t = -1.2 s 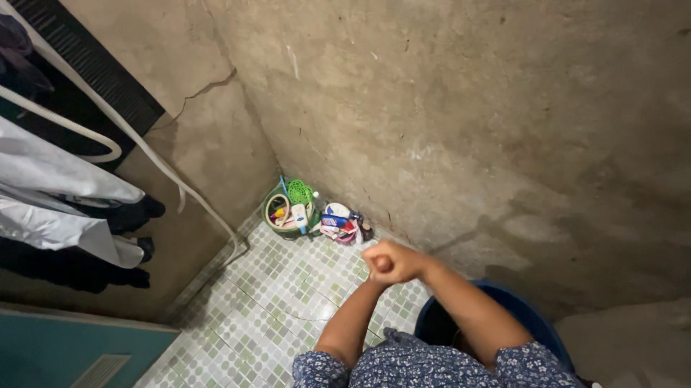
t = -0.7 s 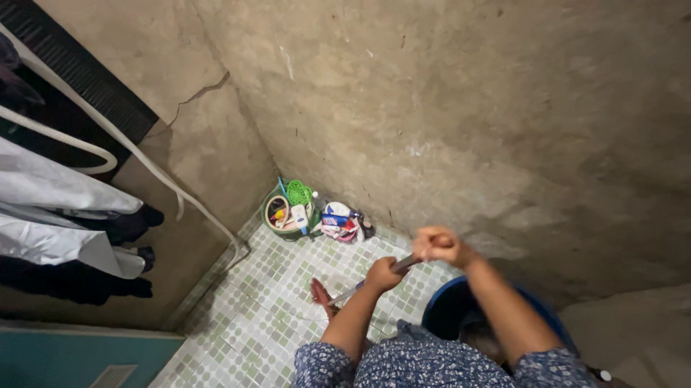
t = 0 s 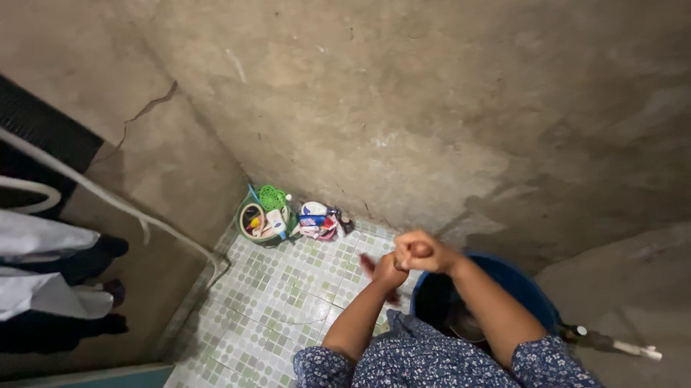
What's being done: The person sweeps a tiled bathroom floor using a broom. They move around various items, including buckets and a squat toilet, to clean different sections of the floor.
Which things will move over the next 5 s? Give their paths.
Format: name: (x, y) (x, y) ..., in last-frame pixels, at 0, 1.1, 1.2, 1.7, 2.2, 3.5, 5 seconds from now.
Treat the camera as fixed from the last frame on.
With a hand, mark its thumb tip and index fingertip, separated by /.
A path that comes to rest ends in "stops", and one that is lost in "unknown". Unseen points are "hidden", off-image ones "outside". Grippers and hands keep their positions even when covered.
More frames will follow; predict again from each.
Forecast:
long-handled broom with reddish-brown head: (395, 268) (406, 268) (394, 271) (369, 261) (304, 308) (260, 205) (234, 249)
left hand: (410, 260)/(404, 256) (432, 261)/(427, 261) (428, 263)/(421, 265) (389, 252)/(387, 256) (337, 279)/(334, 282) (277, 202)/(264, 199) (247, 227)/(246, 228)
right hand: (406, 267)/(412, 260) (446, 258)/(456, 252) (453, 255)/(462, 250) (371, 271)/(377, 264) (346, 271)/(355, 266) (251, 210)/(257, 199) (227, 181)/(232, 175)

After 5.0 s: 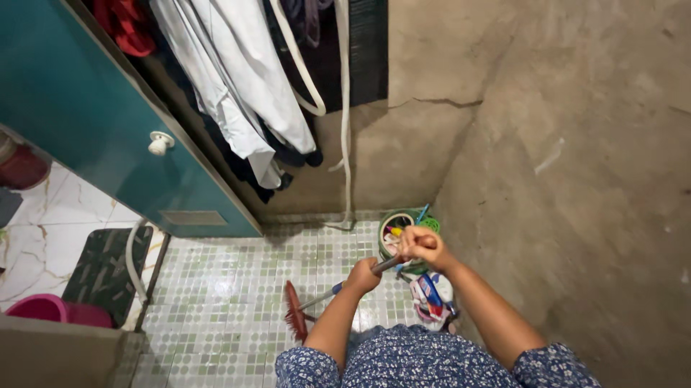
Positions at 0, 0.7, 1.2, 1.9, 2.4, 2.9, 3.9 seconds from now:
long-handled broom with reddish-brown head: (348, 283) (322, 242) (315, 214) (287, 216) (296, 192) (281, 191) (280, 174)
left hand: (379, 269)/(378, 268) (342, 233)/(340, 235) (339, 208)/(337, 208) (310, 207)/(307, 211) (308, 188)/(305, 184) (301, 181)/(296, 186) (291, 171)/(286, 177)
right hand: (405, 252)/(415, 250) (339, 214)/(348, 210) (330, 193)/(344, 189) (314, 176)/(322, 173) (292, 186)/(297, 176) (297, 139)/(304, 134) (290, 133)/(296, 127)

